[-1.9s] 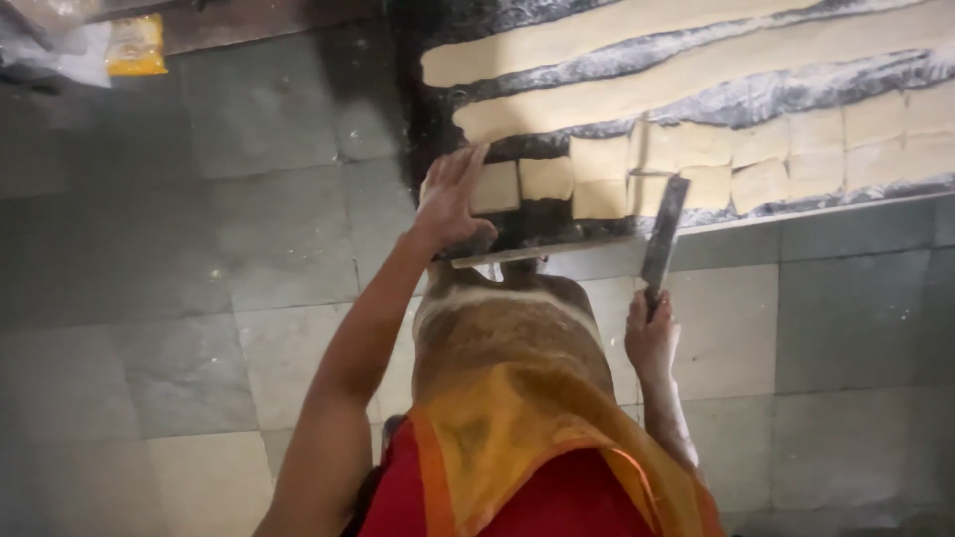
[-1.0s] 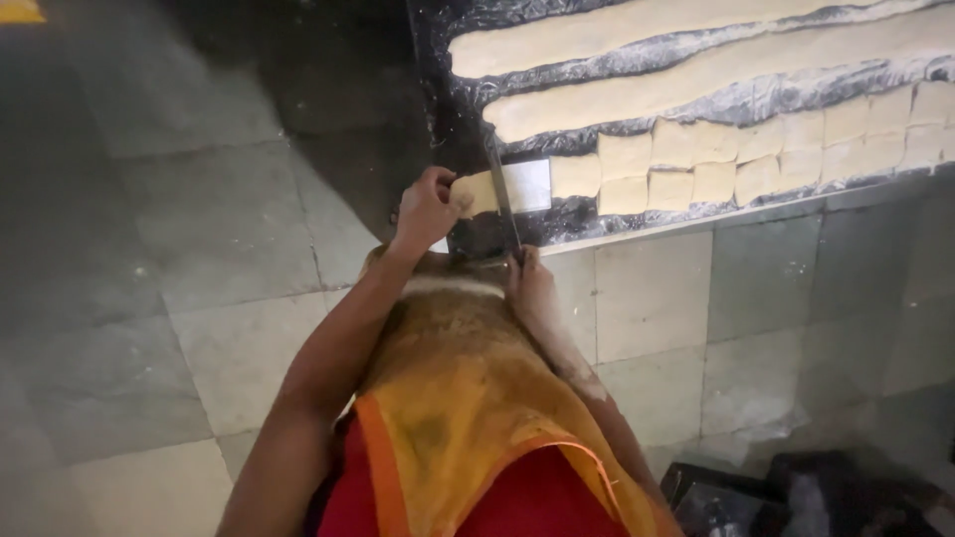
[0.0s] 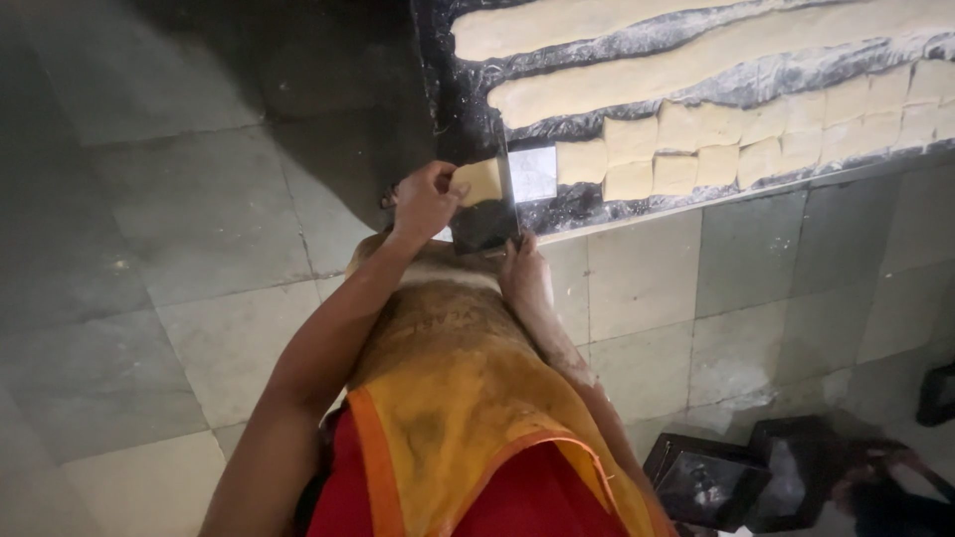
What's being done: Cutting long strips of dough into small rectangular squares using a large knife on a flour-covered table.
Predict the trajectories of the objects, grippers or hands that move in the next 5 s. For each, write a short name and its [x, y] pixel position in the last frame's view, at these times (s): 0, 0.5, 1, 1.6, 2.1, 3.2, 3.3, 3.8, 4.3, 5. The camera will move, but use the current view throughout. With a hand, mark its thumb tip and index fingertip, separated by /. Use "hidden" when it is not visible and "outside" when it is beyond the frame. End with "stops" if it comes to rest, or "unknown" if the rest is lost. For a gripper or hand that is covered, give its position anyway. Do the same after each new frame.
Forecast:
large knife: [509, 186] [513, 185] [510, 187] [668, 180] [644, 213] [572, 192] [579, 181] [650, 152] [638, 124] [638, 124]
rounded rectangular dough piece: [477, 182] [478, 181] [473, 183] [468, 181] [502, 185] [464, 183] [464, 183] [487, 184] [524, 222] [526, 213]
left hand: [465, 185]/[457, 174] [460, 184]/[452, 170] [456, 189]/[449, 176] [473, 217]/[462, 157] [514, 205]/[513, 156] [529, 227]/[502, 162] [534, 233]/[505, 161] [481, 195]/[462, 169] [513, 224]/[514, 196] [537, 245]/[529, 193]
right hand: [509, 244]/[520, 237] [509, 243]/[523, 240] [505, 246]/[518, 236] [628, 234]/[623, 242] [626, 262]/[620, 268] [569, 253]/[572, 250] [570, 254]/[574, 253] [627, 204]/[636, 201] [547, 201]/[535, 201] [553, 193]/[546, 190]

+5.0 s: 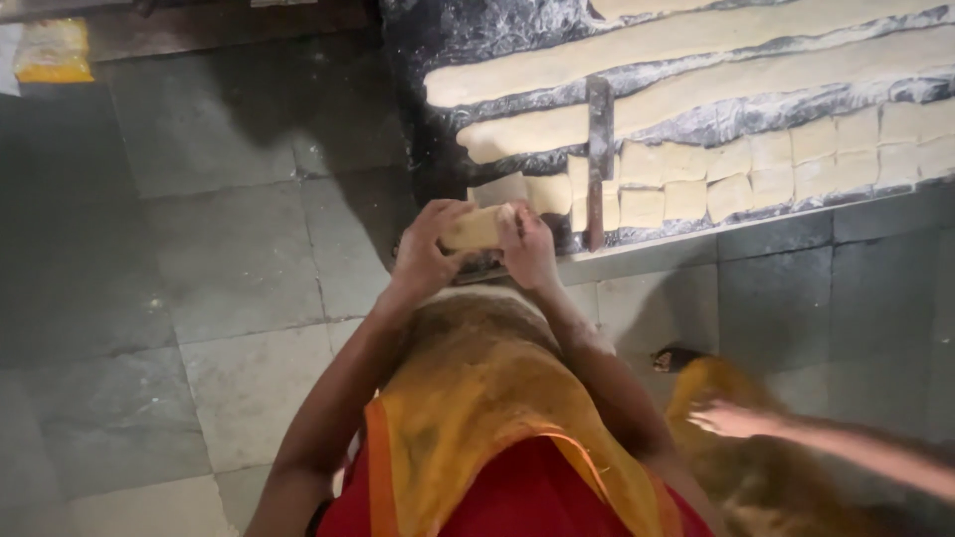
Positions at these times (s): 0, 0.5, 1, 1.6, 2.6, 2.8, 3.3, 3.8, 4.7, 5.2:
square metal plate: [501, 192] [501, 192] [501, 192] [501, 192] [501, 192] [501, 192] [506, 196] [585, 113] [574, 80] [574, 80]
rounded rectangular dough piece: [476, 228] [460, 239] [461, 244] [464, 242] [469, 242] [472, 242] [479, 242] [470, 247] stops
square dough piece: hidden [475, 202] [475, 202] [475, 202] [475, 202] [475, 202] [475, 202] [499, 201] [497, 181] [507, 189]
left hand: [484, 256]/[475, 207] [453, 256]/[460, 215] [454, 265]/[467, 225] [435, 247]/[431, 216] [446, 273]/[463, 232] [464, 277]/[469, 226] [487, 243]/[470, 188] [495, 216]/[487, 190] [498, 205]/[488, 163] [504, 208]/[497, 166]
right hand: [504, 211]/[500, 211] [468, 258]/[469, 213] [473, 263]/[474, 231] [484, 258]/[493, 229] [477, 275]/[482, 233] [469, 276]/[474, 232] [534, 210]/[543, 166] [598, 128]/[595, 126] [521, 183]/[532, 164] [581, 240]/[617, 215]

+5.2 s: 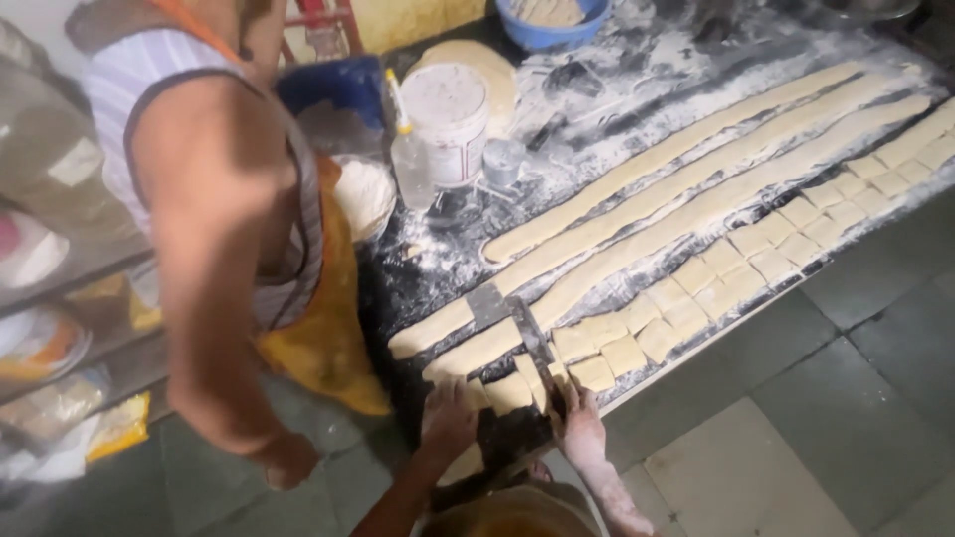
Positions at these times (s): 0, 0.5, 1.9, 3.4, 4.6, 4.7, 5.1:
large knife: [537, 355] [530, 355] [598, 350] [626, 397] [443, 464] [447, 465] [440, 443]
left hand: [477, 412]/[460, 380] [479, 401]/[476, 370] [490, 437]/[479, 383] [547, 407]/[521, 362] [417, 469]/[413, 451] [418, 473]/[412, 454] [419, 465]/[417, 453]
right hand: [551, 415]/[570, 382] [569, 418]/[568, 401] [624, 441]/[621, 417] [610, 458]/[608, 459] [457, 522]/[465, 497] [456, 525]/[465, 507] [442, 500]/[452, 485]

